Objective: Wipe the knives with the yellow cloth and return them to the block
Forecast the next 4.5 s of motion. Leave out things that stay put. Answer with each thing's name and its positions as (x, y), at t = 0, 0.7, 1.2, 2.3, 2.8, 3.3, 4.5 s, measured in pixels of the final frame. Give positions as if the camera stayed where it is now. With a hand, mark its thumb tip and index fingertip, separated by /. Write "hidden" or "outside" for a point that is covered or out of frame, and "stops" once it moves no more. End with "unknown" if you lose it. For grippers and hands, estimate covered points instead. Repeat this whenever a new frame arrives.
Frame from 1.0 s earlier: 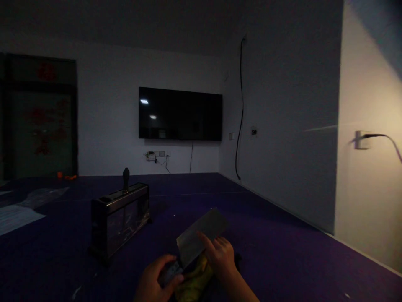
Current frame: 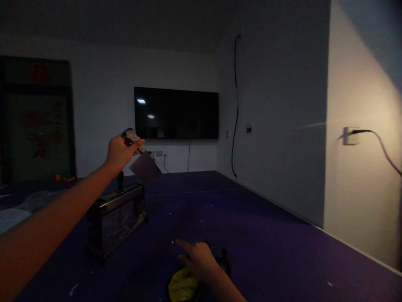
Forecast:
cleaver with pale patterned handle: (143, 163) (124, 168) (129, 174) (135, 180) stops
honing steel with black handle: (121, 187) hidden hidden hidden (118, 180) (117, 160) (173, 245)
left hand: (145, 141)/(141, 141) (132, 146)/(128, 147) (139, 152)/(133, 157) (136, 168)/(127, 157) (128, 153)/(118, 162) (120, 123)/(114, 128) unknown

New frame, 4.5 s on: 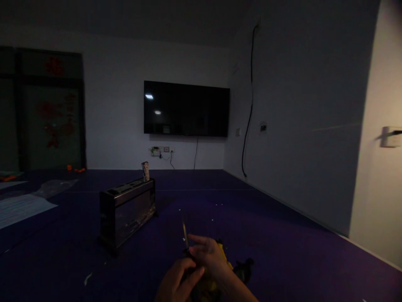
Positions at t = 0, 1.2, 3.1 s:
honing steel with black handle: (187, 243) (190, 233) (190, 231)
yellow cloth with dark backing: (209, 281) (202, 261) hidden
right hand: (190, 249)/(187, 238) (202, 247)/(192, 244) unknown

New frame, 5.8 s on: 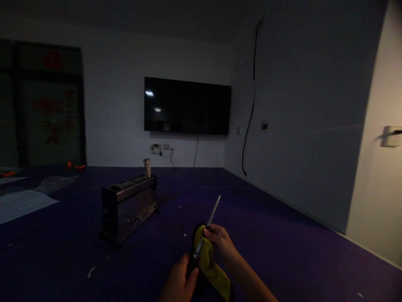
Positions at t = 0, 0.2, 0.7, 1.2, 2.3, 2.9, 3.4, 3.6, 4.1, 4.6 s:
honing steel with black handle: (205, 234) (207, 235) (205, 233) (202, 232) (199, 233) (196, 232) (198, 232) (198, 232) (203, 236) (201, 237)
yellow cloth with dark backing: (209, 263) (210, 258) (209, 255) (205, 259) (202, 267) (199, 268) (199, 270) (202, 269) (207, 258) (206, 259)
right hand: (203, 231)/(201, 235) (208, 226)/(206, 228) (209, 225)/(206, 229) (201, 232)/(198, 238) (192, 245)/(190, 247) (191, 248)/(188, 251) (190, 245)/(187, 248) (192, 242)/(190, 247) (205, 225)/(202, 233) (203, 226)/(199, 232)

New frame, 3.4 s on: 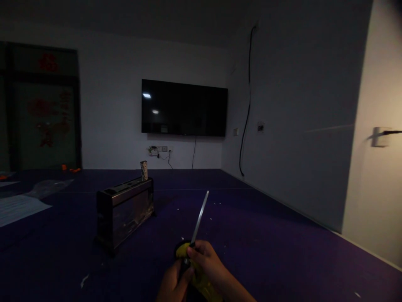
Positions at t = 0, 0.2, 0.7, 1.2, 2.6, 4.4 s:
honing steel with black handle: (196, 235) (196, 235) (201, 239) (199, 240) (196, 236) (204, 239)
yellow cloth with dark backing: (197, 274) (200, 273) (205, 262) (204, 263) (200, 270) hidden
right hand: (188, 249)/(185, 252) (190, 245)/(187, 251) (203, 227)/(200, 236) (201, 229)/(197, 235) (191, 243)/(188, 250) unknown

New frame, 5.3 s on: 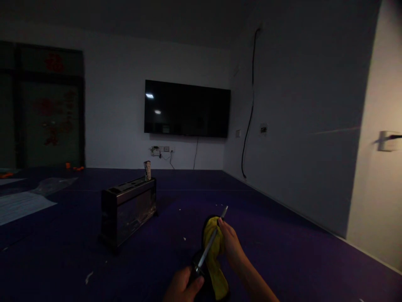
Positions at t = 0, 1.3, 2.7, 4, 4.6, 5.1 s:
honing steel with black handle: (210, 242) (199, 237) (207, 242) (215, 252) (212, 251) (217, 253)
yellow cloth with dark backing: (214, 255) (200, 270) (210, 261) (222, 254) (219, 254) (223, 251)
left hand: (200, 278)/(202, 273) (192, 267)/(194, 265) (203, 271)/(206, 282) (209, 282)/(204, 294) (207, 280)/(205, 290) (210, 285)/(207, 293)
right hand: (218, 220)/(213, 227) (196, 238)/(193, 248) (212, 222)/(208, 233) (232, 217)/(224, 224) (227, 217)/(221, 226) unknown

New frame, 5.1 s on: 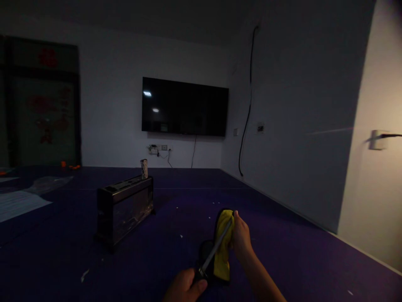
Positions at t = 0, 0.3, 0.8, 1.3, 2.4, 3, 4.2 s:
honing steel with black handle: (214, 250) (214, 248) (212, 249) (208, 247) (177, 226) stops
yellow cloth with dark backing: (219, 247) (222, 246) (221, 246) (220, 241) (208, 246) (209, 247) (207, 251)
left hand: (205, 281)/(203, 288) (203, 278)/(200, 288) (202, 278)/(197, 286) (197, 274)/(195, 284) (181, 251)/(179, 246) (182, 252)/(181, 247) (180, 249)/(179, 257)

